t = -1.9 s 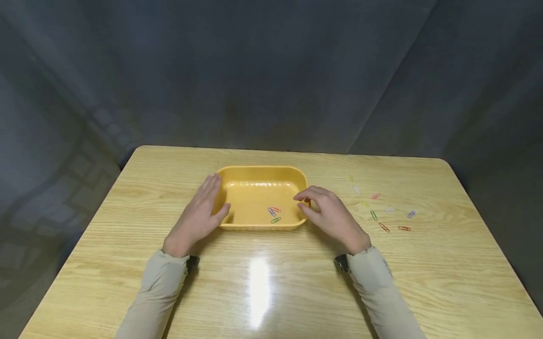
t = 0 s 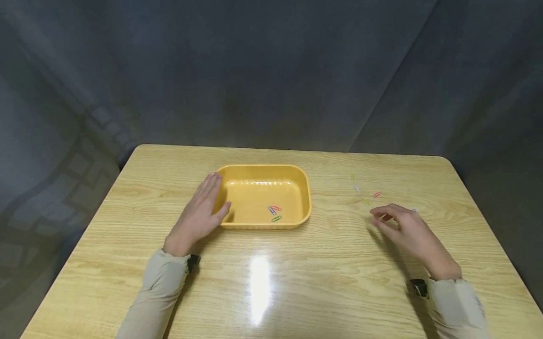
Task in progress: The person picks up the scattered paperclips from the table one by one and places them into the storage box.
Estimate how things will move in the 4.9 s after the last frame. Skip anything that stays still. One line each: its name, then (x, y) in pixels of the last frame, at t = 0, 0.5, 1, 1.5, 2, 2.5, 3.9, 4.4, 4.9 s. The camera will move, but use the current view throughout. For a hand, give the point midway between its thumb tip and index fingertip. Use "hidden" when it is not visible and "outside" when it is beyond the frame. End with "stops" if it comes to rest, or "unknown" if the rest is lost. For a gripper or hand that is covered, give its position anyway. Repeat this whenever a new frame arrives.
red paperclip: hidden hidden (383, 224) (384, 226) (384, 226) (378, 222) (334, 200) (319, 198) (302, 197)
right hand: (377, 220) (388, 225) (389, 229) (389, 230) (390, 231) (383, 227) (338, 203) (321, 200) (307, 199)

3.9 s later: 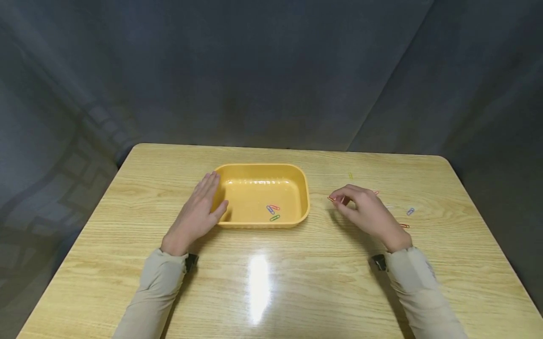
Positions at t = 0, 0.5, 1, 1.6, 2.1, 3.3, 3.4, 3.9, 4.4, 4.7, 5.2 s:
red paperclip: (332, 199) (317, 197) (300, 196) (288, 196) (281, 196) (276, 205) stops
right hand: (336, 202) (319, 199) (305, 198) (290, 199) (284, 198) (280, 199) (280, 199) (283, 197) (293, 197) (301, 197) (320, 200)

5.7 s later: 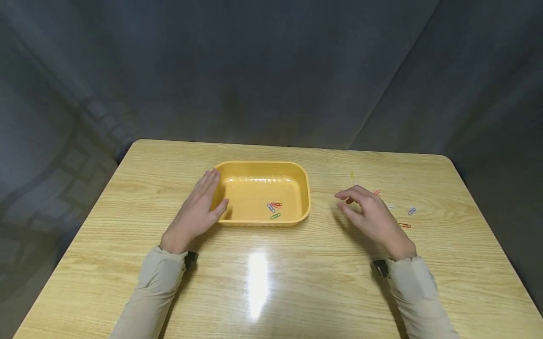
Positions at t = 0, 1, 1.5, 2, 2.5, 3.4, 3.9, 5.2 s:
right hand: (342, 203) (373, 211) (392, 215) (403, 222) (409, 228) stops

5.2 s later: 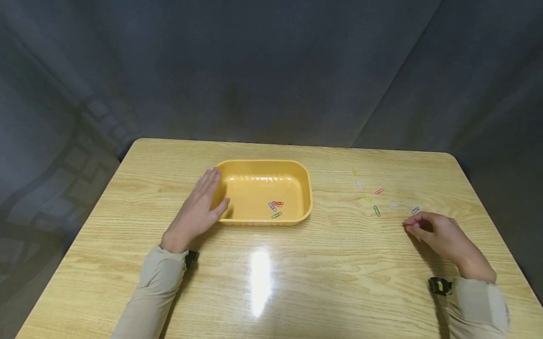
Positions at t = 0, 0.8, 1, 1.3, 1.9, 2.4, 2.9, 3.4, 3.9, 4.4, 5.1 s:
red paperclip: (406, 225) (399, 219) (391, 213) (372, 204) (346, 197) (326, 192) (305, 191) (291, 193) (283, 193) (277, 190) (275, 196)
right hand: (413, 230) (404, 220) (395, 216) (377, 208) (351, 199) (331, 194) (309, 193) (295, 196) (286, 195) (281, 194) (278, 198)

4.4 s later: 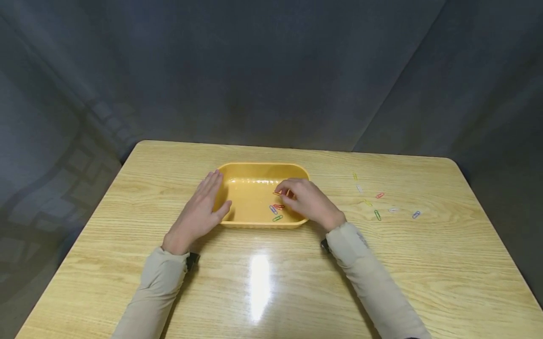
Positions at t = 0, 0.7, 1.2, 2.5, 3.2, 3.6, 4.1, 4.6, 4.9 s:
right hand: (281, 197) (279, 201) (278, 199) (315, 199) (357, 203) (389, 206) (412, 212) (415, 216) (413, 219)

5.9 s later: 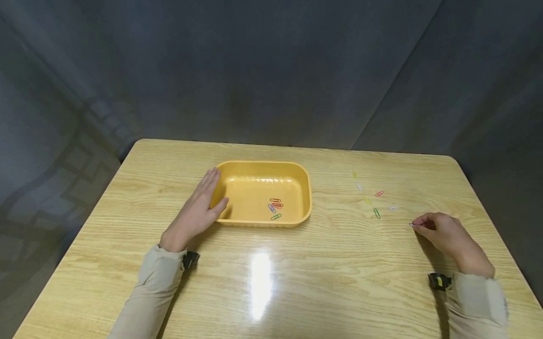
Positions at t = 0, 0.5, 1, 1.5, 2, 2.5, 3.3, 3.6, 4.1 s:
blue paperclip: (413, 224) (413, 225) (412, 224) (413, 222) (414, 224) (414, 227) (411, 227) (406, 221) (386, 214)
right hand: (423, 228) (425, 229) (423, 228) (424, 226) (424, 230) (423, 232) (416, 231) (412, 227) (392, 217)

